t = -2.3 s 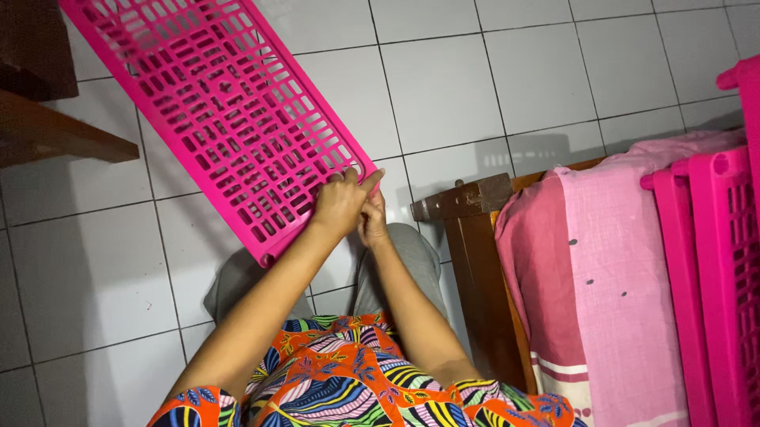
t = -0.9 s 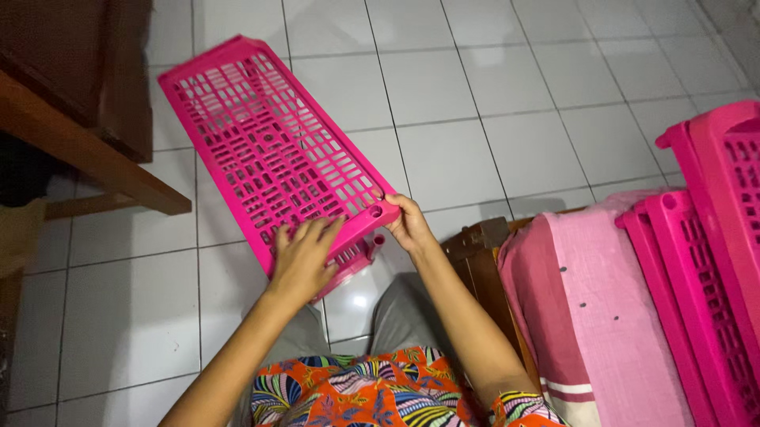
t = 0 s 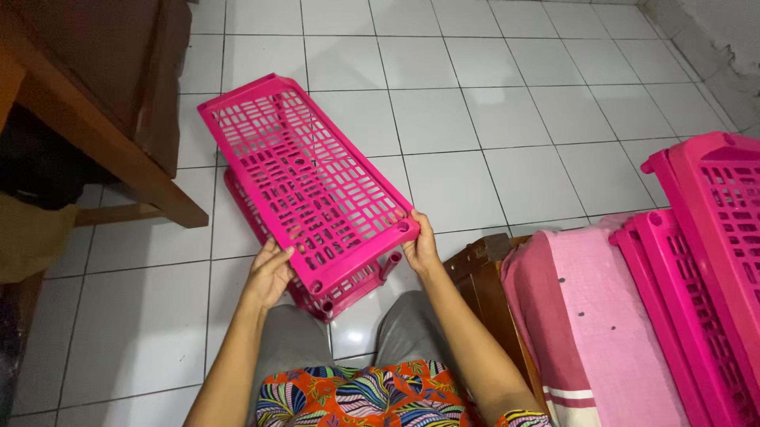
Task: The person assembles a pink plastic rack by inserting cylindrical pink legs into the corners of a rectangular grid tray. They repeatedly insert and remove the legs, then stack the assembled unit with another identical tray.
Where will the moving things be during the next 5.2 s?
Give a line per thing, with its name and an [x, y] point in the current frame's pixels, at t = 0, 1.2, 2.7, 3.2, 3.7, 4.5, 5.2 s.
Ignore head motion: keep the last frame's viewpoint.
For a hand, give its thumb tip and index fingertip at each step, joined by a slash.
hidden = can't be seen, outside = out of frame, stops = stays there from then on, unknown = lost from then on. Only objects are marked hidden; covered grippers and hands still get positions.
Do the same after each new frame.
pink plastic grid tray: [306, 176] [331, 167] [331, 152] [335, 156] [331, 159] [348, 142] [554, 155]
left hand: [289, 254]/[289, 232] [323, 220]/[323, 225] [215, 158]/[201, 162] [211, 195]/[199, 171] [200, 183]/[199, 179] [194, 140]/[205, 142] [361, 86]/[366, 83]
right hand: [417, 213]/[402, 211] [453, 196]/[439, 189] [444, 195]/[430, 181] [448, 195]/[439, 182] [447, 203]/[438, 190] [482, 201]/[475, 183] outside/[732, 274]

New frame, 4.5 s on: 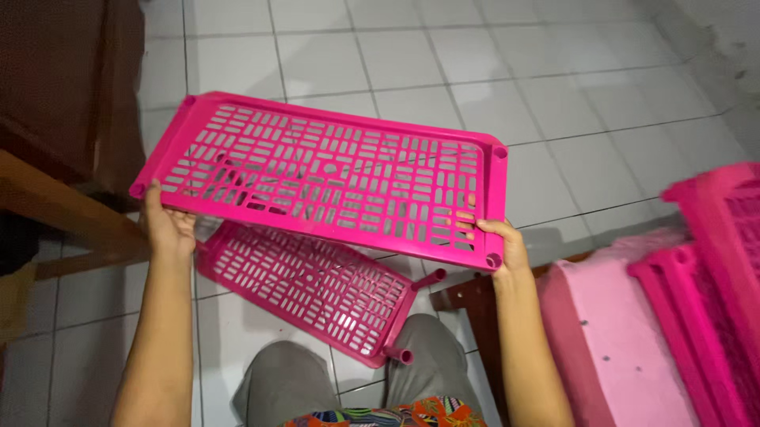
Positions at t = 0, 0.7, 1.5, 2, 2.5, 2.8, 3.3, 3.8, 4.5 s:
pink plastic grid tray: [330, 171] [573, 190] outside outside outside outside outside outside hidden
pink plastic grid tray: [309, 280] [309, 280] [309, 280] [309, 280] [309, 280] [309, 280] [309, 280] [301, 243] [277, 220]
pink cylindrical rack leg: [399, 353] [399, 353] hidden hidden hidden hidden hidden [377, 298] [375, 261]
left hand: [152, 180]/[166, 179] [341, 116]/[346, 110] [742, 185]/[739, 177] outside/[759, 209] [750, 253]/[713, 216] [658, 265]/[660, 240] [360, 243]/[368, 234] [359, 312]/[368, 288] [353, 283]/[350, 262]
right hand: [483, 225]/[473, 204] outside outside outside outside outside [389, 315]/[398, 259] [374, 299]/[379, 294] [359, 267]/[366, 260]

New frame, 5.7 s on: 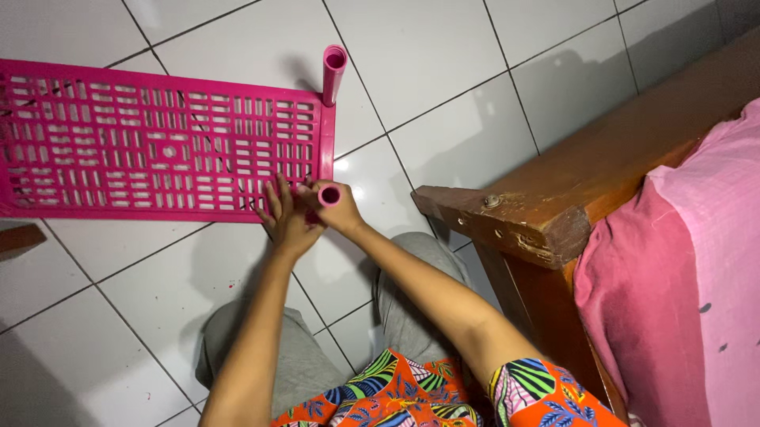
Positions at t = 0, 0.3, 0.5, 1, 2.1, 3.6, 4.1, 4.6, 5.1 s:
pink plastic grid tray: [169, 152] [174, 155] [174, 155] [173, 178] [176, 181] [280, 148] [280, 148] [280, 148] [288, 164]
pink cylindrical rack leg: [327, 199] [294, 188] [237, 166] [271, 95] [291, 102] [217, 213] [169, 280] [157, 240] [147, 242]
pink cylindrical rack leg: [332, 76] [332, 76] [332, 76] [342, 128] [357, 146] [263, 189] [189, 288] [131, 246] [122, 248]
pink cylindrical rack leg: outside outside outside outside outside outside outside outside [80, 279]
left hand: [327, 218]/[310, 186] [324, 207]/[317, 195] [300, 193]/[294, 184] [302, 154]/[286, 149] [322, 165]/[297, 156] [223, 264]/[237, 254] [193, 318]/[205, 306] [190, 286]/[156, 274] [208, 269]/[145, 266]
right hand: [302, 190]/[313, 204] [293, 213]/[304, 189] [312, 157]/[362, 116] [318, 127]/[325, 134] [332, 132]/[334, 156] [267, 235]/[268, 230] [204, 316]/[219, 277] [175, 231]/[166, 178] [175, 232]/[178, 207]

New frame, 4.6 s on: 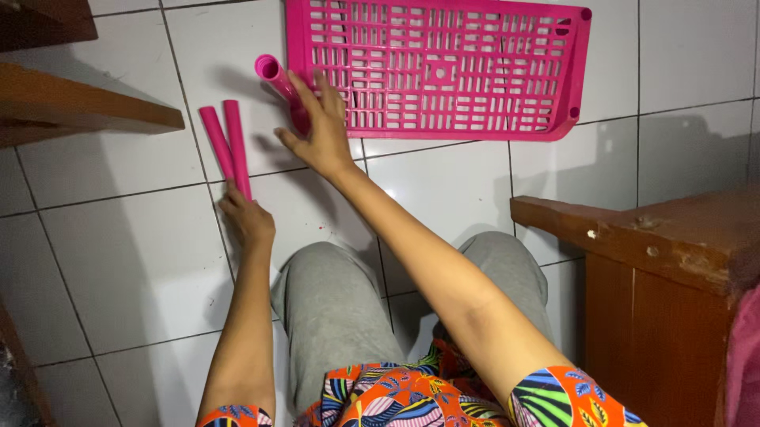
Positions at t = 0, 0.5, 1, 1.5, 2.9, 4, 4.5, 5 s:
pink plastic grid tray: [441, 72] [446, 82] [451, 102] [459, 103] [464, 104] [462, 113] [463, 110] [446, 117]
pink cylindrical rack leg: [279, 83] [293, 114] [320, 189] [319, 187] [254, 140] [240, 124] stops
pink cylindrical rack leg: [291, 34] [291, 34] [291, 34] [291, 34] [291, 34] [310, 102] [343, 75] [457, 222]
left hand: [256, 204]/[228, 182] [282, 190]/[228, 168] [325, 169]/[312, 144] [306, 160]/[327, 151] [294, 185]/[271, 173] [334, 133]/[325, 119] [331, 115]/[323, 100] [313, 127]/[254, 93]
right hand: [281, 135]/[295, 74] [287, 133]/[294, 110] [292, 191]/[314, 186] [306, 159]/[317, 180] [294, 106]/[341, 50] [282, 107]/[305, 120] [307, 87]/[317, 97] [431, 212]/[439, 197]

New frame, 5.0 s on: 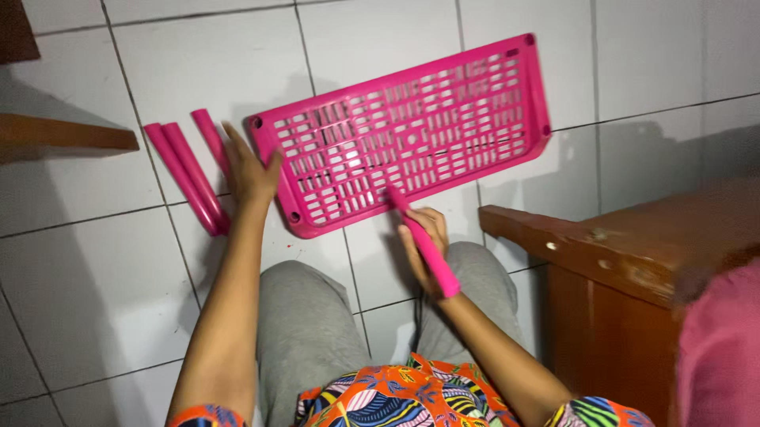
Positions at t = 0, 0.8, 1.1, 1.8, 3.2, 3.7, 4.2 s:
pink plastic grid tray: [411, 139] [360, 146] [357, 147] [355, 139] [393, 137] [395, 140] [400, 144]
pink cylindrical rack leg: [424, 242] [454, 263] [452, 259] [419, 216] [295, 68] [268, 58] [285, 53]
left hand: [284, 151]/[222, 121] [233, 190]/[201, 158] [276, 213]/[249, 194] [265, 215]/[241, 185] [253, 135]/[225, 107] [246, 115]/[231, 92] [255, 117]/[238, 100]
right hand: [404, 229]/[411, 214] [428, 241]/[434, 225] [425, 236]/[434, 221] [389, 197]/[398, 179] [263, 92]/[277, 75] [247, 94]/[255, 65] [253, 94]/[274, 56]

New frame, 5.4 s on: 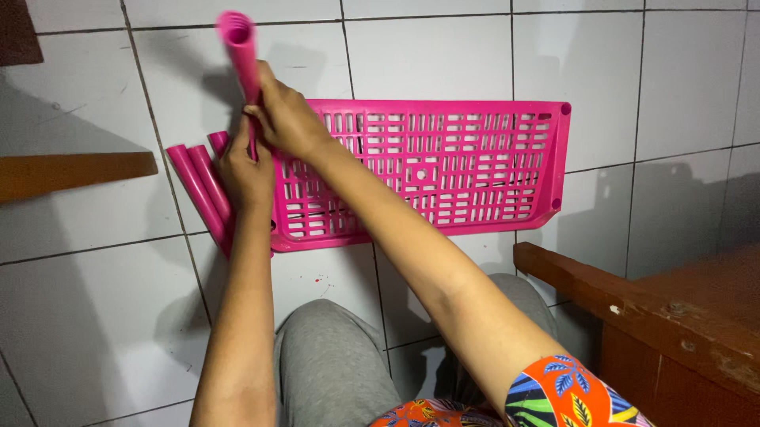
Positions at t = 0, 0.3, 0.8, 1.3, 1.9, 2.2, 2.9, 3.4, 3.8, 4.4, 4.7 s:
pink plastic grid tray: [420, 174] [416, 174] [419, 176] [418, 176] [429, 180] [432, 178] [421, 186] [412, 207] stops
pink cylindrical rack leg: [221, 145] [221, 145] [221, 145] [221, 145] [221, 145] [221, 145] [221, 145] [221, 145] [209, 196] [322, 242] [319, 242]
pink cylindrical rack leg: [245, 65] [228, 87] [233, 86] [237, 91] [243, 110] [236, 107] [226, 94] stops
left hand: [260, 140]/[245, 112] [260, 134]/[247, 114] [261, 142]/[250, 117] [276, 143]/[249, 118] [277, 158]/[267, 166] [277, 156]/[268, 154] [250, 153]/[234, 129] [237, 202]/[210, 188] [234, 224]/[218, 221] [258, 248]/[231, 231] [258, 223]/[241, 204]
right hand: [250, 110]/[253, 60] [245, 115]/[245, 79] [246, 118]/[246, 95] [251, 122]/[249, 105] [237, 113]/[239, 106] [236, 113]/[240, 115] [229, 125]/[244, 79] [330, 224]/[330, 209] [336, 248]/[336, 231] [290, 232]/[286, 221] [287, 230]/[284, 218]

